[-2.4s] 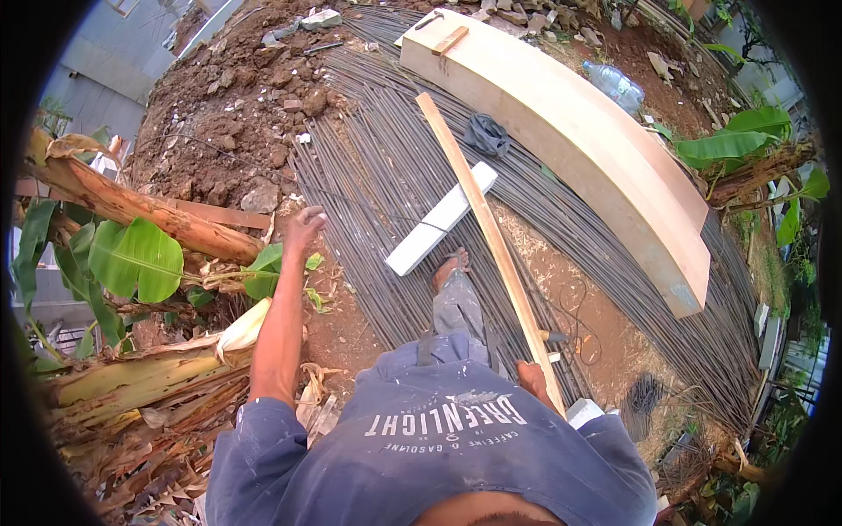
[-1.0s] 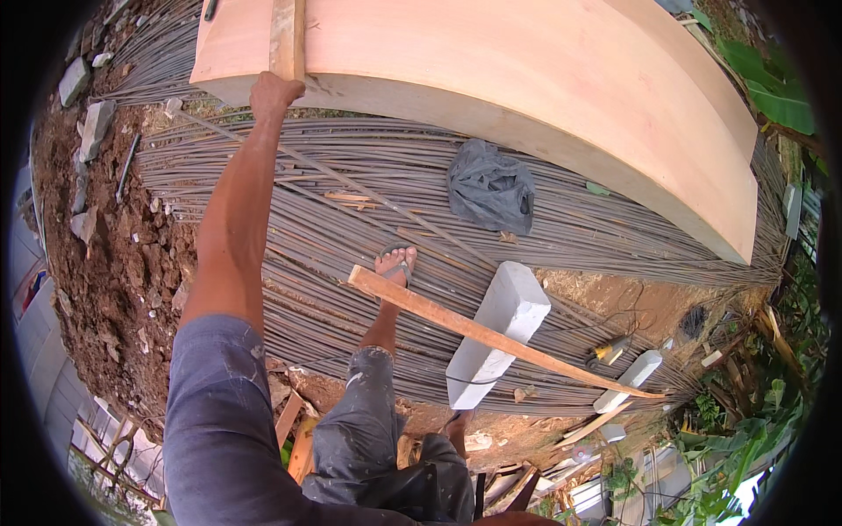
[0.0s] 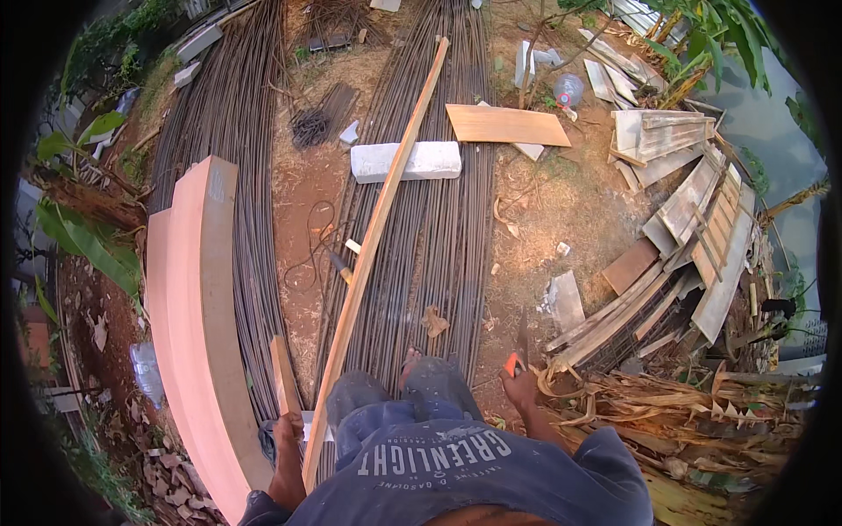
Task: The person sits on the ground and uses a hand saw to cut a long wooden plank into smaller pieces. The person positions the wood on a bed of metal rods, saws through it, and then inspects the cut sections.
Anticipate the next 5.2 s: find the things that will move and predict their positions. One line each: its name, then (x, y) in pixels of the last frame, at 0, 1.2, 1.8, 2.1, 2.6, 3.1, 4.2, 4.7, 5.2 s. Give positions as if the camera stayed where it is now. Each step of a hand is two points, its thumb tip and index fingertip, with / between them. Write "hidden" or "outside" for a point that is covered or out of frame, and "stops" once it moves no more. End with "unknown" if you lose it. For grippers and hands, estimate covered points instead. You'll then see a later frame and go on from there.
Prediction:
short wooden block: (284, 379) (389, 167) (363, 140) (374, 84) (375, 52) (388, 52) (457, 72) stops
hand saw with orange handle: (518, 348) (542, 97) (534, 90) (521, 67) (486, 45) (451, 41) (479, 83) stops
left hand: (293, 415)/(294, 419) (417, 152)/(412, 161) (386, 98)/(386, 106) (387, 46)/(381, 54) (383, 14)/(373, 20) outside/(395, 1) (452, 37)/(461, 43) (454, 40)/(461, 50) (451, 44)/(455, 50)
right hand: (502, 373)/(512, 378) (551, 106)/(555, 112) (536, 91)/(539, 98) (512, 57)/(521, 68) (473, 40)/(482, 44) (430, 35)/(433, 44) (456, 83)/(461, 84) (454, 59)/(468, 60) (449, 51)/(461, 57)

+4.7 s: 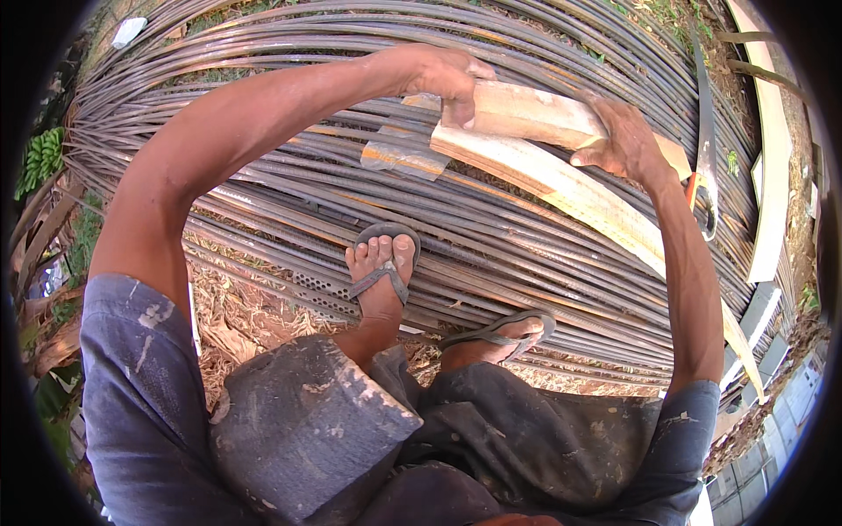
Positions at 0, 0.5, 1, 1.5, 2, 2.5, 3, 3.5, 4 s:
short wooden block: (553, 118) (540, 141) (532, 151) (532, 163) (613, 214) (585, 203) (599, 206) (591, 212) (585, 206)
hand saw with orange handle: (707, 151) (707, 151) (707, 151) (707, 151) (707, 151) (707, 151) (693, 175) (753, 259) (666, 355)
left hand: (458, 125)/(490, 91) (456, 135)/(482, 119) (453, 142)/(471, 123) (450, 150)/(458, 129) (479, 183)/(537, 123) (503, 188)/(530, 140) (503, 190)/(530, 146) (494, 191)/(524, 143) (493, 169)/(498, 134)
right hand: (579, 159)/(587, 95) (568, 191)/(587, 130) (565, 212)/(591, 144) (569, 216)/(582, 149) (550, 211)/(561, 161) (626, 161)/(640, 132) (682, 222)/(688, 209) (741, 273)/(757, 280) (644, 428)/(642, 410)

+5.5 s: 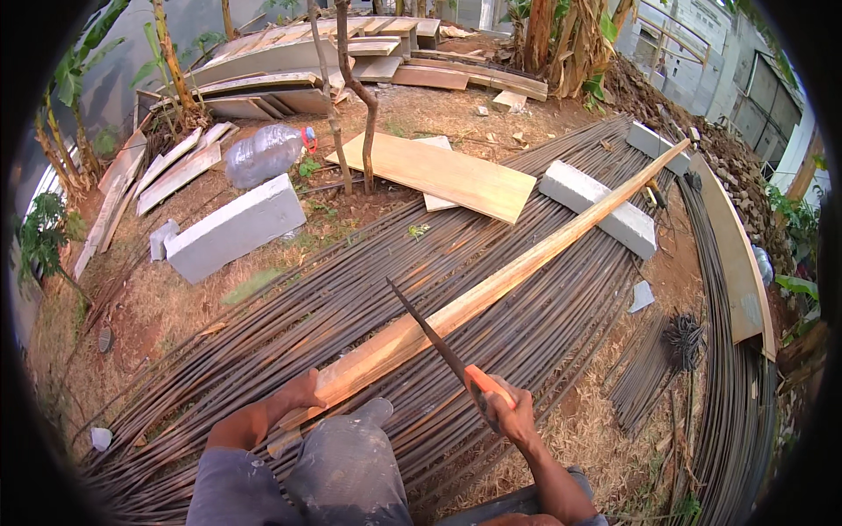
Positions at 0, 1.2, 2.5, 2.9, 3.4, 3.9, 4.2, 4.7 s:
short wooden block: (368, 360) (361, 362) (357, 365) (366, 364) (367, 362) (351, 362) (352, 363) (358, 362)
hand saw with orange handle: (454, 362) (469, 384) (465, 378) (444, 357) (461, 374) (467, 363) (469, 367) (448, 352)
right hand: (490, 392)/(485, 381) (509, 426)/(502, 414) (494, 409)/(491, 399) (481, 397)/(483, 386) (502, 406)/(495, 395) (485, 394)/(482, 386) (488, 404)/(487, 392) (465, 378)/(465, 371)

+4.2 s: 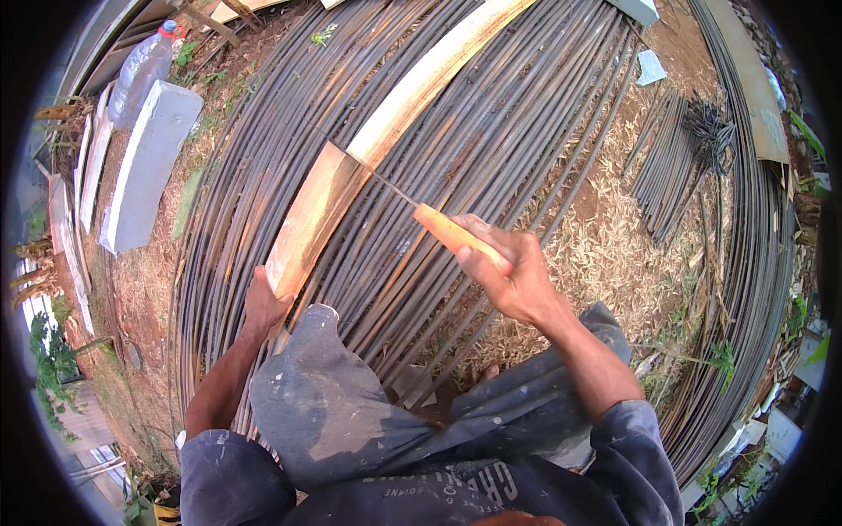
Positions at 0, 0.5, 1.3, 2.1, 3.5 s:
long wooden plank: (421, 85) (421, 85) (405, 99) (414, 103) (405, 106)
short wooden block: (312, 220) (317, 215) (197, 240) stops
hand saw with orange handle: (412, 203) (379, 184) (382, 185) (421, 195) (396, 194)
left hand: (291, 296)/(267, 275) (293, 296)/(267, 273) (368, 204)/(337, 182) (358, 161)/(342, 181) (347, 160)/(340, 197)
right hand: (461, 255)/(460, 224) (418, 215)/(422, 196) (446, 224)/(444, 200) (499, 243)/(483, 222) (451, 244)/(445, 220)

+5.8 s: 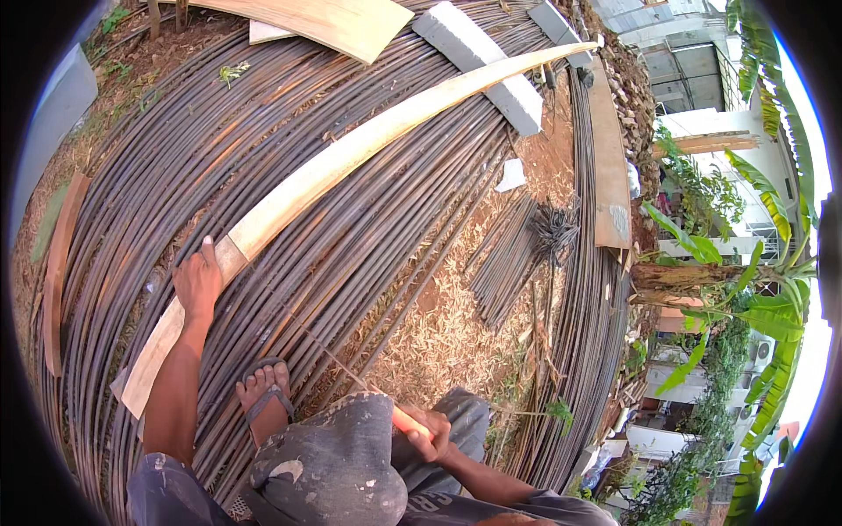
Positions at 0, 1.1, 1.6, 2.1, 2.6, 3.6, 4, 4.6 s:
long wooden plank: (342, 155) (379, 105) (401, 24) (431, 63) (299, 105) (404, 63) (415, 68) (386, 75)
hand saw with orange handle: (355, 377) (246, 244) hidden (416, 165) (532, 203) (393, 313) (408, 331) (391, 357)
left hand: (208, 242)/(205, 271) (190, 271)/(174, 229) (128, 202)/(142, 161) (178, 233)/(175, 199) (187, 216)/(183, 202) (172, 203)/(170, 194) (182, 236)/(148, 161) (185, 237)/(153, 169)
right hand: (392, 419)/(381, 387) (291, 298)/(282, 268) unknown

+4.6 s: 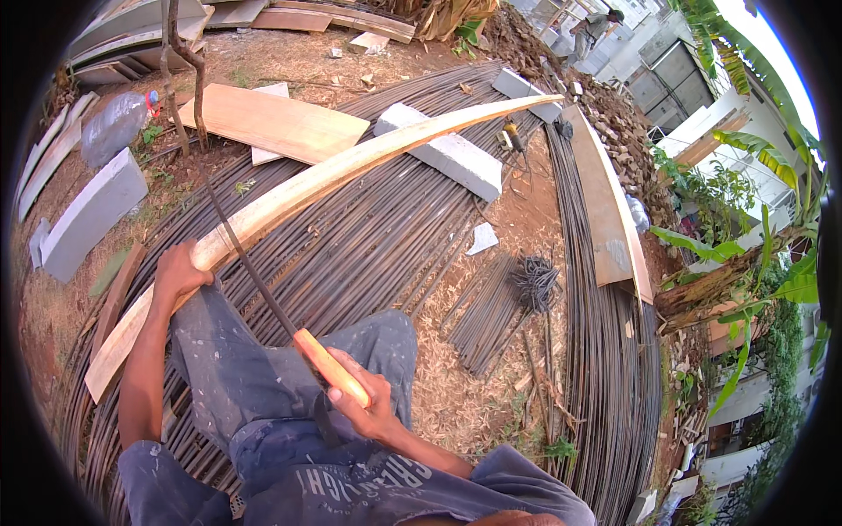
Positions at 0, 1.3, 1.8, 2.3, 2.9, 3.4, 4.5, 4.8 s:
long wooden plank: (316, 181) (314, 189) (314, 189) (305, 197) (335, 174) (280, 208) (278, 216) (265, 216)
hand saw with orange handle: (286, 322) (298, 336) (298, 333) (302, 331) (297, 326) (283, 296) (247, 243) (306, 338)
left hand: (207, 280)/(191, 243) (208, 285)/(196, 251) (210, 288)/(197, 256) (217, 289)/(202, 263) (209, 282)/(193, 247) (217, 279)/(200, 253) (230, 274)/(220, 248) (219, 275)/(211, 251)
right hand: (331, 391)/(334, 349) (345, 412)/(344, 373) (350, 414)/(350, 373) (355, 419)/(355, 380) (340, 401)/(339, 359) (355, 364)/(344, 331) (313, 309)/(307, 291) (361, 387)/(353, 362)

